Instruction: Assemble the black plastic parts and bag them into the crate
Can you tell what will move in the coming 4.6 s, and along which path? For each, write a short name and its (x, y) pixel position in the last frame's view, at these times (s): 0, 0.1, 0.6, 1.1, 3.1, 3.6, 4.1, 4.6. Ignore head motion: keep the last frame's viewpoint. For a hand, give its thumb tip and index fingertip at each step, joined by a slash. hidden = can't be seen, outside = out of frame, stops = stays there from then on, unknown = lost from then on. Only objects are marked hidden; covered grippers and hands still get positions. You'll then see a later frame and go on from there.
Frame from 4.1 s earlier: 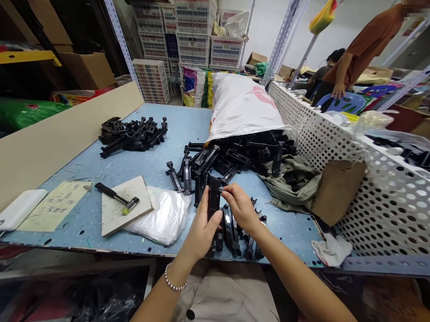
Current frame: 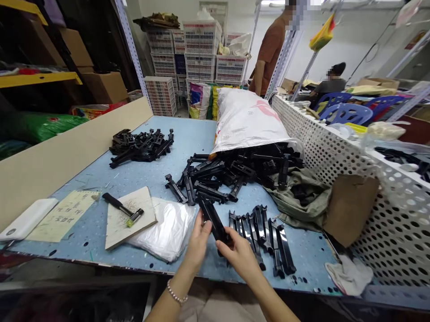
black plastic part: (215, 222) (215, 226) (203, 224) (186, 211) hidden (201, 223) (175, 218) (177, 206)
clear plastic bag: hidden hidden (174, 225) (167, 230) (175, 220) (172, 227) (162, 232) hidden
left hand: (207, 223)/(204, 210) (200, 227)/(198, 215) (172, 227)/(169, 232) (153, 231)/(165, 221) (180, 231)/(181, 231) (170, 224)/(165, 226) (164, 227)/(155, 229) unknown
right hand: (217, 245)/(217, 235) (217, 245)/(217, 235) (207, 240)/(203, 237) (189, 224)/(183, 229) unknown

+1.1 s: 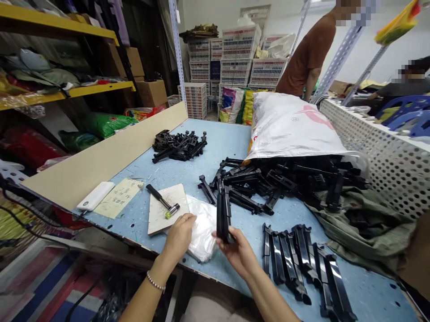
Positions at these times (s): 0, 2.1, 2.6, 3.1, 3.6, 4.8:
black plastic part: (223, 213) hidden (238, 229) (212, 218) (216, 207) (249, 251)
clear plastic bag: (202, 228) (208, 219) (206, 226) (199, 229) hidden (247, 219)
left hand: (189, 226)/(200, 218) (213, 232)/(213, 232) (205, 222)/(200, 224) (200, 224)/(192, 225) unknown

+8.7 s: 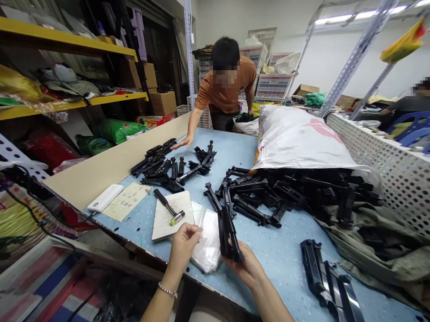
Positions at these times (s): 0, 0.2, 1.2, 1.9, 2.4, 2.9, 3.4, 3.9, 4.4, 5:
black plastic part: (228, 234) (235, 232) (236, 236) (228, 255) (201, 269) hidden hidden hidden hidden hidden
clear plastic bag: (207, 237) (210, 239) (211, 240) (214, 235) (197, 263) hidden hidden hidden hidden hidden
black plastic part: (314, 270) (314, 270) (314, 270) (314, 270) (314, 270) (308, 277) (268, 269) (224, 228) (224, 223) (227, 257)
clear plastic bag: hidden hidden hidden hidden hidden hidden (215, 236) (205, 237) (205, 240) (216, 230)
left hand: (200, 232)/(197, 234) (202, 233)/(197, 231) (196, 241)/(208, 232) (206, 269)/(222, 241) unknown
right hand: (228, 240)/(226, 242) (234, 240)/(231, 240) (236, 244)/(232, 248) (229, 259)/(222, 253) (216, 302)/(211, 293) (310, 251)/(293, 246) (283, 273)/(277, 268) (225, 244)/(220, 242) (222, 238)/(220, 239) (238, 273)/(232, 278)

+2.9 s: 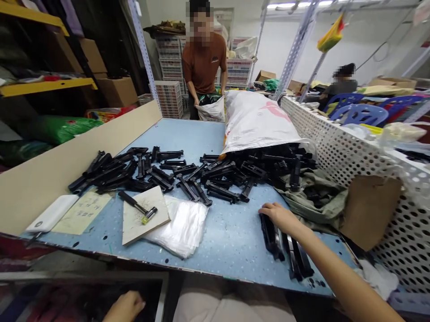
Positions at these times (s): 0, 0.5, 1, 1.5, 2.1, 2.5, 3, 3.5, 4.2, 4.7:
black plastic part: (271, 234) (240, 238) (195, 213) (197, 209) (202, 239) (200, 223) outside hidden hidden hidden
clear plastic bag: hidden (191, 222) (180, 227) (180, 229) (190, 217) (199, 219) outside hidden hidden hidden
black plastic part: (298, 258) (298, 258) (298, 258) (298, 258) (298, 258) (298, 258) (298, 258) (295, 250) (229, 223) (207, 214)
left hand: (150, 294)/(145, 307) (194, 221)/(192, 229) (191, 224)/(186, 229) (174, 224)/(174, 227) (179, 229)/(187, 210) (206, 260)/(216, 240) outside (173, 278)/(165, 297) (190, 224)/(187, 227) (187, 219)/(185, 225)
right hand: (271, 215)/(258, 214) (251, 237)/(247, 235) (197, 227)/(194, 227) (196, 223)/(195, 224) (212, 249)/(208, 255) (199, 243)/(200, 242) (208, 250)/(206, 249) (291, 241)/(293, 241) (234, 234)/(229, 235) (211, 223)/(207, 226)

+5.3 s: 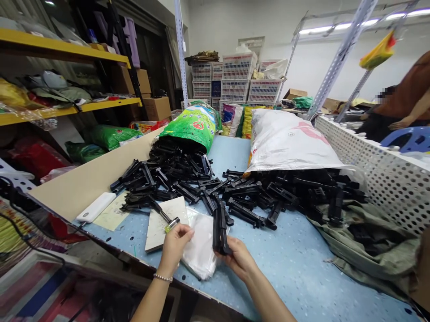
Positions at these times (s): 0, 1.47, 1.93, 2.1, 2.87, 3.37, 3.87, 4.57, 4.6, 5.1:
black plastic part: (220, 227) (215, 251) hidden hidden hidden hidden hidden hidden hidden hidden
clear plastic bag: (200, 243) (204, 230) hidden hidden hidden hidden hidden hidden hidden hidden
black plastic part: hidden (247, 213) (247, 213) (249, 215) (264, 278) (264, 260) (304, 286) stops
black plastic part: hidden hidden hidden hidden (278, 216) (278, 216) (275, 229) (271, 255) (272, 255) (267, 270)
left hand: (193, 232)/(190, 236) (195, 260)/(212, 232) unknown
right hand: (220, 235)/(218, 239) (217, 258)/(215, 262) (237, 230)/(231, 222) (246, 215)/(242, 208) (264, 243)/(261, 247) (258, 265)/(258, 267) (281, 242)/(277, 229) (281, 242)/(274, 244) (282, 240)/(275, 244) (269, 261)/(267, 267)

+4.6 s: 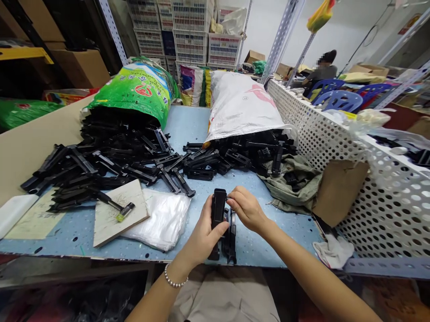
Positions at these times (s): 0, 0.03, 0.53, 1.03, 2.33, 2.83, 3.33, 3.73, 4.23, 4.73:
black plastic part: (218, 216) (218, 217) (212, 231) (218, 214) (224, 200) (214, 193) (206, 229) (200, 219) (218, 233) (218, 238)
black plastic part: hidden hidden hidden hidden hidden hidden hidden hidden (231, 162) (215, 200)
left hand: (226, 220)/(215, 194) (226, 221)/(215, 193) (198, 178)/(213, 182) (224, 226)/(219, 202) unknown
right hand: (229, 202)/(225, 204) (230, 200)/(226, 205) (219, 221)/(219, 225) (228, 203)/(228, 209) (230, 203)/(232, 212) (220, 211)/(222, 222) (217, 206)/(220, 214) (212, 244)/(213, 243) (226, 168)/(225, 164) (232, 219)/(225, 203)

